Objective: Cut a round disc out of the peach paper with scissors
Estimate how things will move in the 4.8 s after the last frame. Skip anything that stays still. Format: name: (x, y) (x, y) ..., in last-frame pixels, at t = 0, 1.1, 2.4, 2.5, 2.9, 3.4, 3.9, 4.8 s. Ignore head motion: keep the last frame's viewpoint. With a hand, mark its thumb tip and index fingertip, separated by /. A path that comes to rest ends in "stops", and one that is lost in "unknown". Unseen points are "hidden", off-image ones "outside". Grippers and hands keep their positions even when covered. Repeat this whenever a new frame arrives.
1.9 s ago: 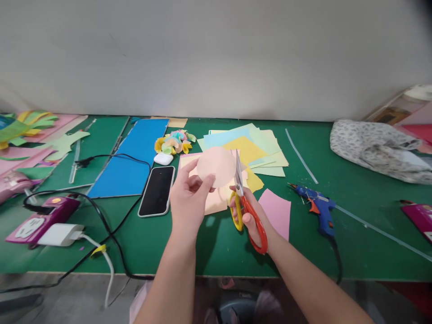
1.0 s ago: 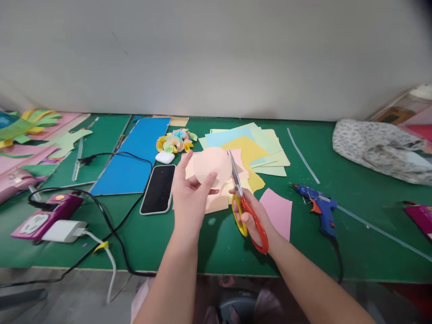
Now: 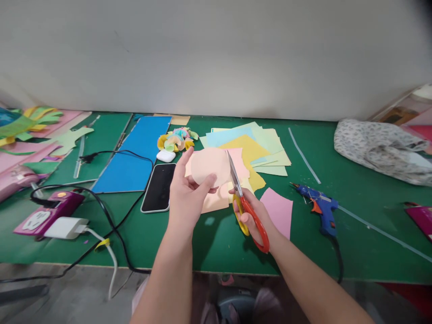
left hand: (219, 177)/(193, 149) (219, 178)/(200, 151) (212, 171)/(189, 150) (209, 170)/(186, 150) (208, 170)/(184, 149) (212, 175)/(194, 152) (209, 172)/(182, 148) (208, 170)/(188, 151)

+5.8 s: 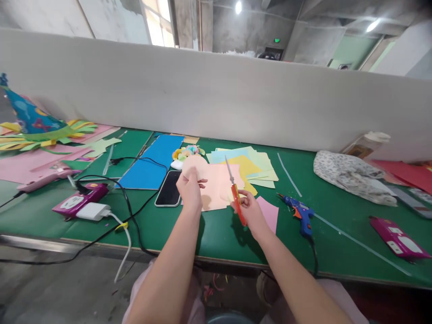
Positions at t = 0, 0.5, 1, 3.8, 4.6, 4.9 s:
peach paper disc: (196, 169) (219, 176) (241, 181) (235, 185) stops
red and yellow scissors: (253, 207) (261, 212) (257, 219) stops
left hand: (198, 166)/(196, 170) (222, 169)/(223, 179) (247, 181)/(240, 190) (248, 186)/(243, 191) stops

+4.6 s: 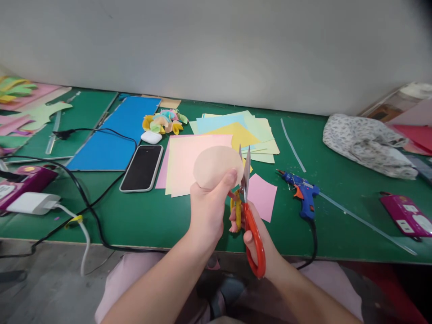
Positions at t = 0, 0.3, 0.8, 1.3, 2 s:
right hand: (240, 212)/(228, 198) (241, 220)/(228, 199) (243, 221)/(228, 202) (241, 223)/(228, 204) (240, 224)/(228, 207)

